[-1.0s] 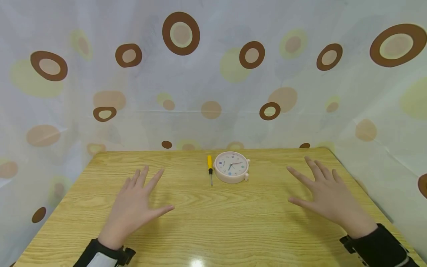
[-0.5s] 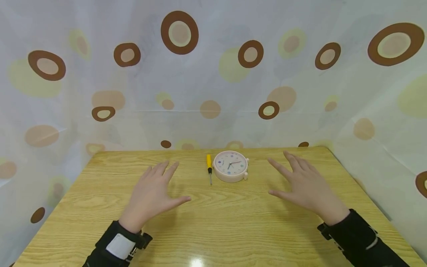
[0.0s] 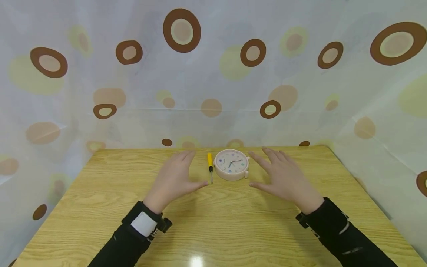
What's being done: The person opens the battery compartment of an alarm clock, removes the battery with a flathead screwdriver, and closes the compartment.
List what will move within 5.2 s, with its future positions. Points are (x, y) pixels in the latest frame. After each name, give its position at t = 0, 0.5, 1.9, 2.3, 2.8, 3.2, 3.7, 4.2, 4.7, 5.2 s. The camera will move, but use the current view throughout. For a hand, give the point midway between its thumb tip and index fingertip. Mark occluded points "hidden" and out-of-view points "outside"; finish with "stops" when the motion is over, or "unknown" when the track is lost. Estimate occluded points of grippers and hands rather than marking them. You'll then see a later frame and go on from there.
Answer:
pink round alarm clock: (232, 165) (232, 165) (231, 164) (233, 167) (234, 177) (232, 184) (226, 196) (221, 206) (219, 210) (217, 212)
left hand: (207, 166) (224, 163) (230, 168) (230, 171) (229, 178) (226, 183) (221, 190) (214, 196) (210, 198) (209, 202)
right hand: (254, 167) (242, 163) (244, 166) (245, 170) (246, 181) (245, 189) (238, 203) (228, 217) (222, 227) (218, 231)

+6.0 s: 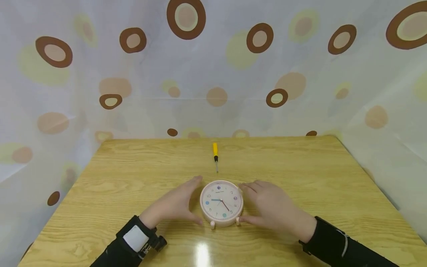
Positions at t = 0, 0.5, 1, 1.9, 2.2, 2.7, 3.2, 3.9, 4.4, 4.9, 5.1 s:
pink round alarm clock: (222, 202) (222, 203) (221, 203) (220, 202) (221, 203) (227, 205) (229, 206) stops
left hand: (209, 196) (215, 204) (218, 204) (218, 196) (224, 196) (234, 198) (238, 200) (232, 201) stops
right hand: (242, 200) (243, 202) (242, 203) (242, 206) (240, 211) (247, 208) (239, 199) (236, 206) (236, 205) (238, 204) (239, 202)

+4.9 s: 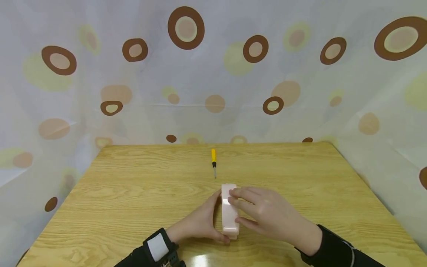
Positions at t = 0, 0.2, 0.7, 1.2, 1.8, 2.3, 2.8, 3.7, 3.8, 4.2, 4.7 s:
left hand: (232, 208) (231, 208) (227, 208) (226, 207) (225, 210) stops
right hand: (236, 207) (237, 206) (239, 204) (245, 204) (246, 209) (245, 210) (245, 213) (230, 219) (232, 218) (239, 221) (236, 217)

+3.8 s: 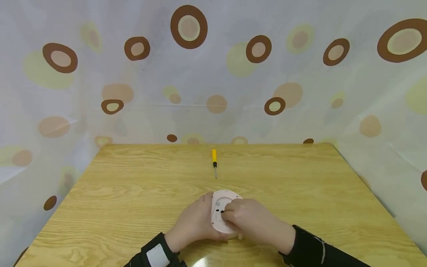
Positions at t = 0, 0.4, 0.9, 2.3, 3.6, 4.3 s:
right hand: (233, 219) (239, 221) (236, 217) (237, 215) (267, 201) (268, 206)

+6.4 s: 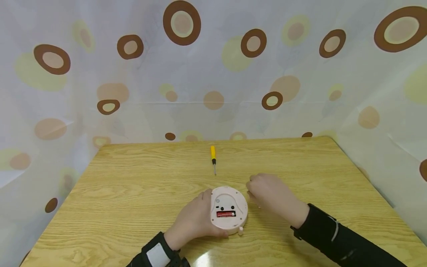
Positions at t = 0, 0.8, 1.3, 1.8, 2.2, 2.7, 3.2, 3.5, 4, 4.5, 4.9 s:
yellow-handled flathead screwdriver: (213, 159) (213, 159) (213, 159) (213, 159) (213, 159) (213, 158) (218, 156) (219, 153) (224, 147) (226, 145) (225, 142)
right hand: (256, 191) (229, 145) (222, 141) (221, 150) (219, 151) (219, 154) (223, 154) (223, 153) (225, 146) (228, 141) (227, 136)

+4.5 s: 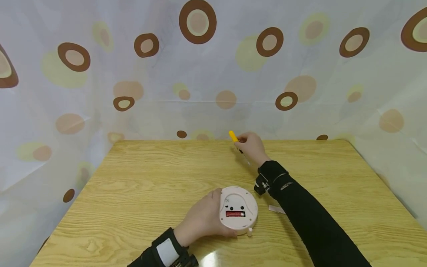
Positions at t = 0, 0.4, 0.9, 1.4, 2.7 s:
yellow-handled flathead screwdriver: (238, 145) (237, 142) (234, 134) (238, 137) (263, 160)
right hand: (239, 141) (238, 136) (237, 127) (239, 128) (278, 145)

